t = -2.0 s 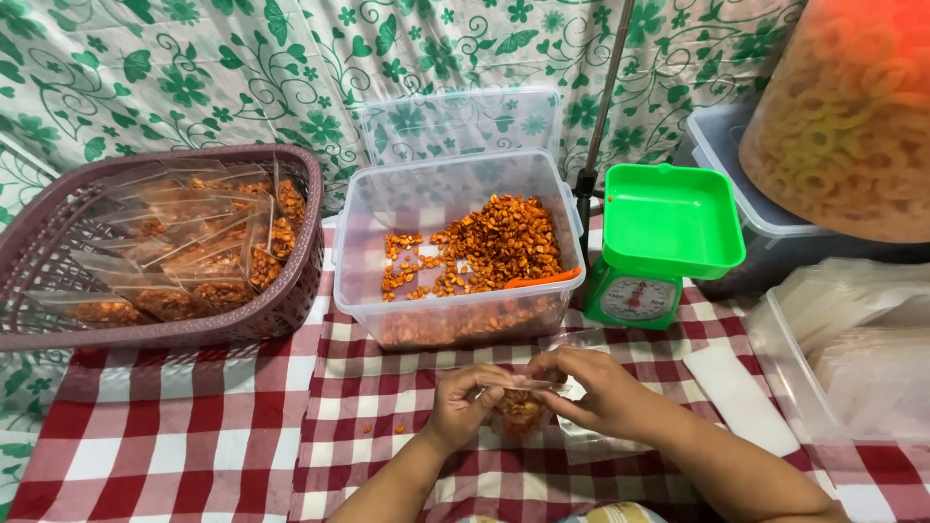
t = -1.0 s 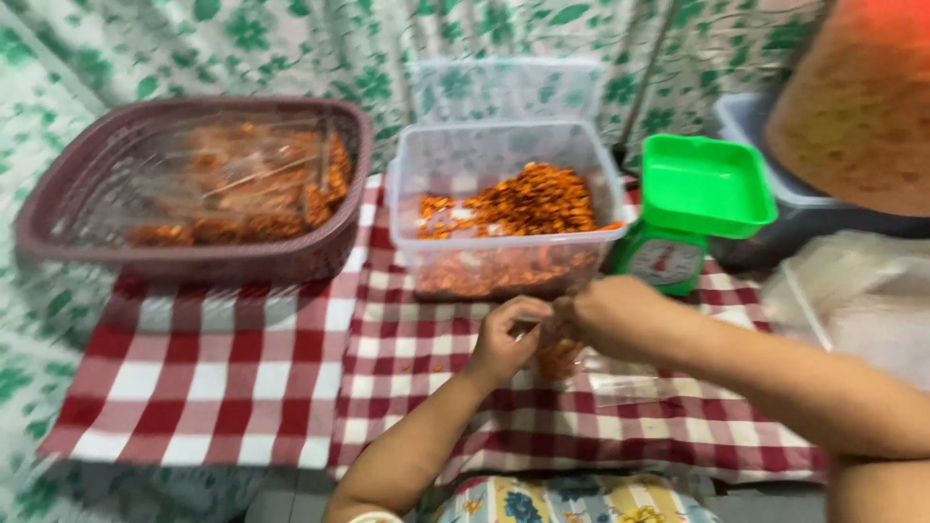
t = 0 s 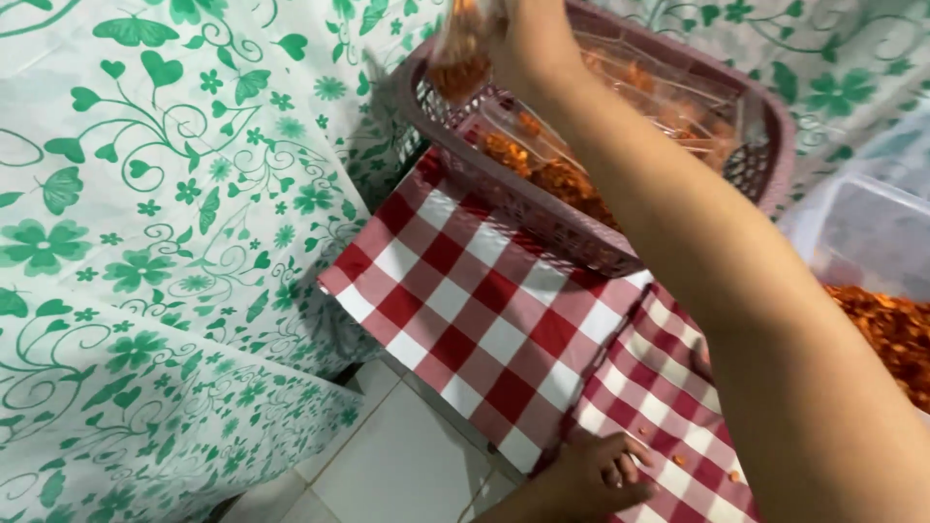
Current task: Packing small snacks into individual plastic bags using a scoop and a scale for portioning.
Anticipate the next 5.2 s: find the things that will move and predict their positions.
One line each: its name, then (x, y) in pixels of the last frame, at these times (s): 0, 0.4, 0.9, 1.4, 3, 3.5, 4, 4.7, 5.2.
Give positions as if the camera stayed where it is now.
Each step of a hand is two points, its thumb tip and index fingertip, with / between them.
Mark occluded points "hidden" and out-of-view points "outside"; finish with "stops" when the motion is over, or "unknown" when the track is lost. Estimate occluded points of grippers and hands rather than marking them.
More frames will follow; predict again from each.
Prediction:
filled clear snack bag: (461, 58) (437, 111) (451, 132) stops
left hand: (651, 489)/(647, 474) (643, 480)/(642, 467) (628, 469)/(625, 458) (621, 455)/(623, 446) outside outside outside outside outside
right hand: (483, 27)/(494, 40) (454, 119)/(473, 116) (558, 172)/(557, 175) outside unknown

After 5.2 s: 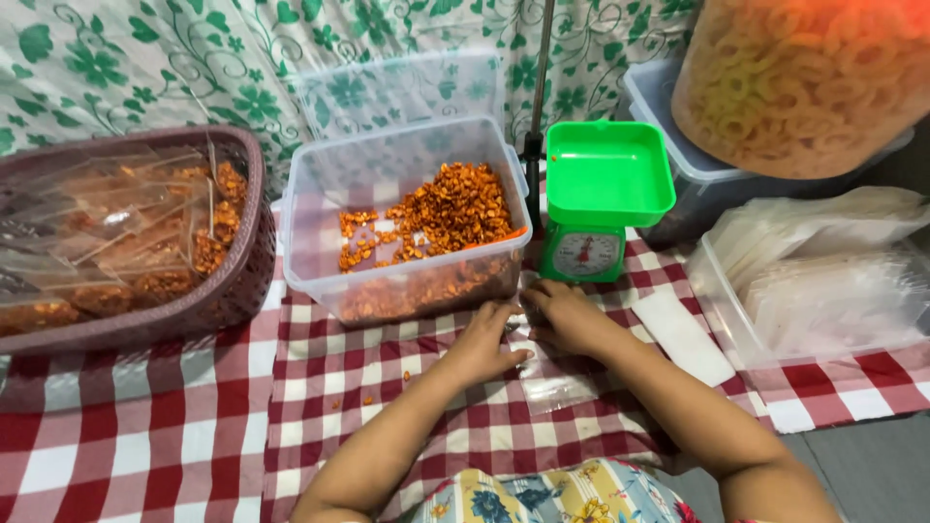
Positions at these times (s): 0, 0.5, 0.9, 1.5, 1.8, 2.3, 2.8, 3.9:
clear plastic zip bag: (549, 366) (544, 372) (530, 373) (515, 385) (509, 396) (489, 396) (485, 393) (514, 363)
left hand: (526, 355)/(522, 312) (525, 350)/(523, 313) (525, 347)/(523, 316) (516, 356)/(543, 317) (517, 370)/(544, 340) (525, 388)/(537, 324) (532, 405)/(544, 328) (504, 392)/(513, 339)
right hand: (533, 335)/(525, 294) (537, 327)/(535, 303) (535, 330)/(535, 316) (527, 350)/(516, 340) (531, 360)/(521, 356) (545, 382)/(529, 372) (534, 418)/(505, 398) (552, 397)/(513, 383)

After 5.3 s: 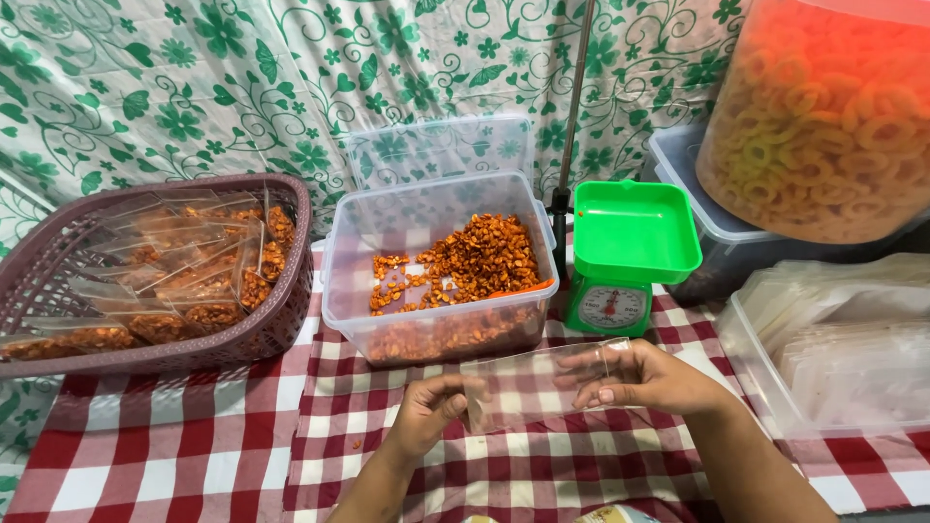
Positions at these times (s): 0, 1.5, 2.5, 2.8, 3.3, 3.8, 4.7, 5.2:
clear plastic zip bag: (541, 385) (527, 377) (517, 388) (516, 388) (509, 383) (509, 385) (511, 391) (519, 381)
left hand: (464, 401)/(484, 387) (451, 375)/(449, 360) (454, 382)/(445, 383) (451, 382)/(443, 377) (443, 377)/(434, 373) (447, 377)/(448, 375) (444, 381)/(444, 396) (443, 391)/(452, 374)
right hand: (596, 397)/(561, 366) (569, 414)/(539, 351) (563, 421)/(533, 361) (561, 421)/(530, 362) (550, 423)/(522, 361) (549, 423)/(521, 364) (554, 417)/(524, 364) (573, 411)/(539, 358)

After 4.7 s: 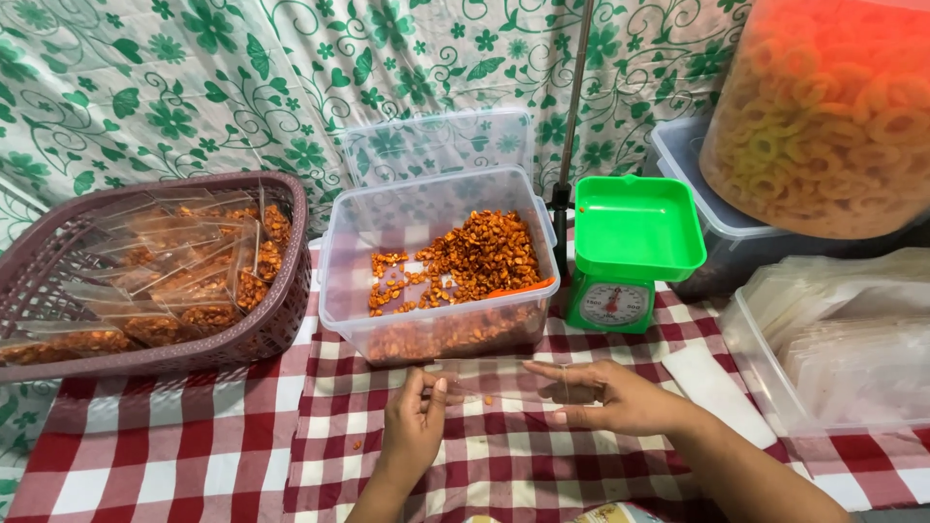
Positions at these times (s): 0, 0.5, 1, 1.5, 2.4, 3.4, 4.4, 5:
left hand: (443, 383)/(444, 397) (443, 393)/(451, 375) (458, 403)/(460, 387) (454, 402)/(455, 396) (434, 393)/(441, 388) (454, 399)/(457, 393) stops
right hand: (555, 420)/(525, 365) (575, 414)/(540, 359) (580, 413)/(543, 363) (576, 418)/(539, 367) (571, 408)/(537, 365) stops

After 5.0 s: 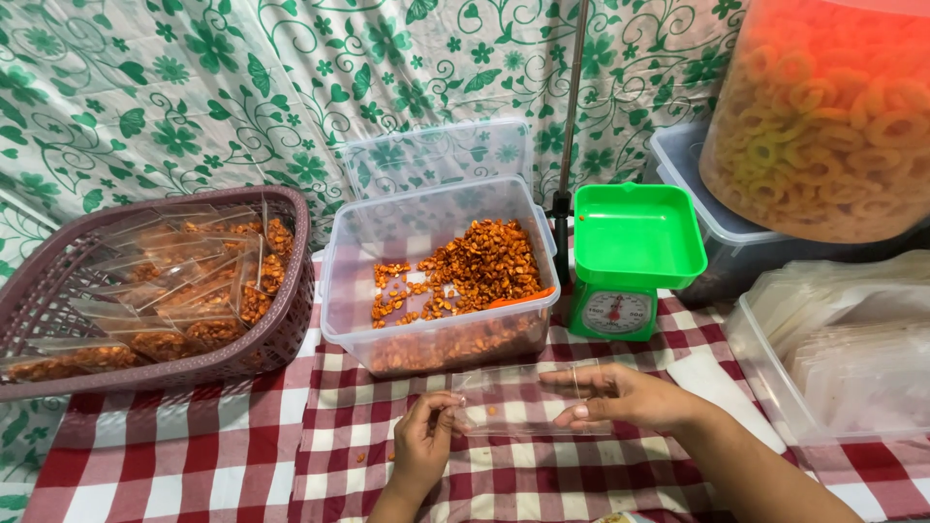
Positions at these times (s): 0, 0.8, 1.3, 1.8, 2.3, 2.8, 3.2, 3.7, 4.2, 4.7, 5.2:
clear plastic zip bag: (527, 400) (527, 398) (526, 397) (481, 416) (478, 409) (442, 382) (292, 356) (298, 335) (307, 329) (312, 332) (313, 335)
orange plastic scoop: (517, 299) (517, 299) (517, 299) (517, 299) (517, 299) (517, 299) (517, 299) (514, 304) (467, 288) (470, 268) (485, 262)
left hand: (451, 408)/(455, 407) (446, 409)/(451, 407) (443, 409)/(440, 391) (530, 417)/(518, 367) (547, 437)/(526, 369) (474, 435)/(465, 363) (310, 366)/(300, 305) (327, 348)/(312, 285) (331, 342)/(317, 280) stops
right hand: (575, 413)/(544, 380) (573, 415)/(541, 378) (574, 421)/(543, 377) (518, 470)/(487, 416) (520, 479)/(494, 434) (560, 425)/(530, 395) (466, 266)/(477, 268) (531, 296)/(519, 303) (477, 298)/(467, 295) (469, 290)/(474, 282) (481, 272)/(490, 265)

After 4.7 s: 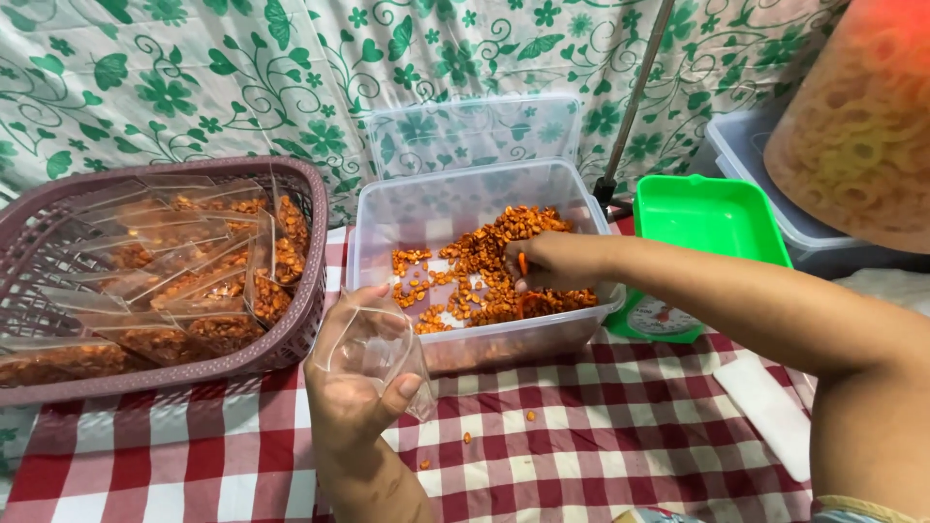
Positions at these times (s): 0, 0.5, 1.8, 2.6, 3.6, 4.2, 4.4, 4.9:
clear plastic zip bag: (381, 357) (381, 360) (468, 206) (469, 263) (421, 263) (407, 279) (404, 275) (401, 273)
orange plastic scoop: (523, 267) (544, 262) (560, 205) (525, 138) (519, 101) (462, 253) (483, 263) (551, 254)
left hand: (412, 377)/(387, 292) (415, 380)/(386, 293) (523, 207)/(468, 151) (530, 229)/(490, 218) (453, 225)/(412, 189) (445, 275)/(394, 237) (441, 273)/(391, 239) (441, 269)/(391, 237)
right hand: (517, 290)/(523, 281) (534, 272)/(545, 264) (554, 125)/(557, 129) (503, 45)/(521, 44) (540, 62)/(523, 45) (480, 260)/(475, 263) (499, 271)/(499, 274) (544, 269)/(553, 264)

